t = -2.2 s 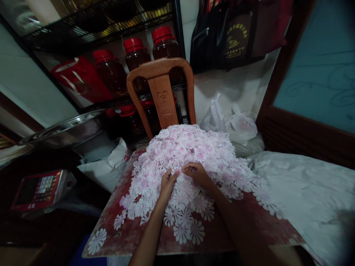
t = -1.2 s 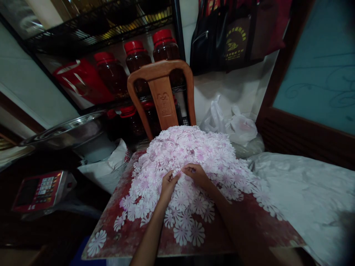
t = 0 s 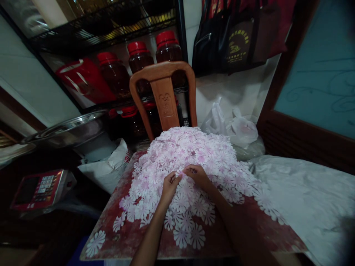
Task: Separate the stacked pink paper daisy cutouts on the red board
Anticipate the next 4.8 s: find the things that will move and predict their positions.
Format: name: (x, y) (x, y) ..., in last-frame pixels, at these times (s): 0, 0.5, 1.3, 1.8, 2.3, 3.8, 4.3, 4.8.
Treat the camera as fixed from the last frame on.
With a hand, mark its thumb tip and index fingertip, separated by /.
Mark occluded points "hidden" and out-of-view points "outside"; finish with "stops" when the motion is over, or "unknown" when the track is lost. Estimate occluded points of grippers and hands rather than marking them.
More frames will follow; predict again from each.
left hand: (182, 175)/(177, 181) (180, 175)/(180, 177) (177, 173)/(179, 176) (177, 173)/(178, 176) (178, 173)/(177, 177) (181, 175)/(180, 177) (171, 172)/(173, 173) (177, 172)/(178, 178)
right hand: (185, 171)/(184, 172) (186, 168)/(185, 170) (185, 171)/(188, 175) (185, 170)/(187, 174) (184, 172)/(189, 176) (187, 167)/(192, 174) (185, 173)/(189, 179) (184, 173)/(187, 177)

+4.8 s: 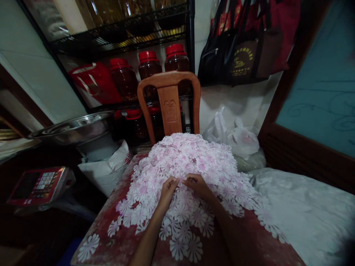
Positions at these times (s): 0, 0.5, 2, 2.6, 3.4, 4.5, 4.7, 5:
left hand: (178, 179)/(178, 185) (181, 181)/(180, 181) (178, 179)/(178, 183) (179, 182)/(177, 182) (178, 180)/(178, 183) (179, 179)/(177, 183) (176, 179)/(174, 177) (177, 180)/(176, 180)
right hand: (184, 180)/(187, 184) (193, 171)/(192, 182) (186, 176)/(183, 174) (185, 177)/(183, 173) (183, 182)/(182, 180) (187, 175)/(186, 180) (191, 173)/(188, 174) (190, 172)/(189, 177)

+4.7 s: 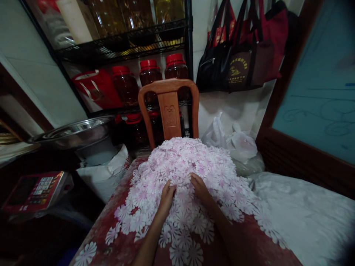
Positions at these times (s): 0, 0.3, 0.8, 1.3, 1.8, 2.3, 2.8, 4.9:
left hand: (176, 184)/(174, 181) (177, 184)/(175, 185) (178, 184)/(177, 187) (178, 184)/(178, 181) (177, 185)/(179, 184) (180, 185)/(179, 184) (178, 185)/(178, 190) (176, 192)/(177, 198)
right hand: (191, 177)/(188, 178) (190, 177)/(188, 181) (186, 180)/(187, 185) (182, 186)/(188, 190) (182, 187)/(181, 189) (187, 181)/(187, 186) (183, 183)/(187, 188) (180, 192)/(184, 192)

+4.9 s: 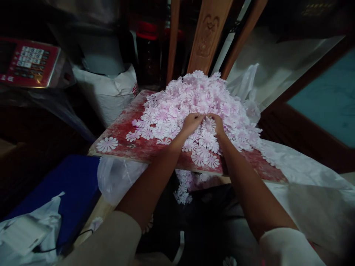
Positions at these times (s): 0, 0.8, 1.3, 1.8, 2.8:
right hand: (205, 118)/(206, 122) (233, 231)/(222, 215) (211, 220)/(213, 196) unknown

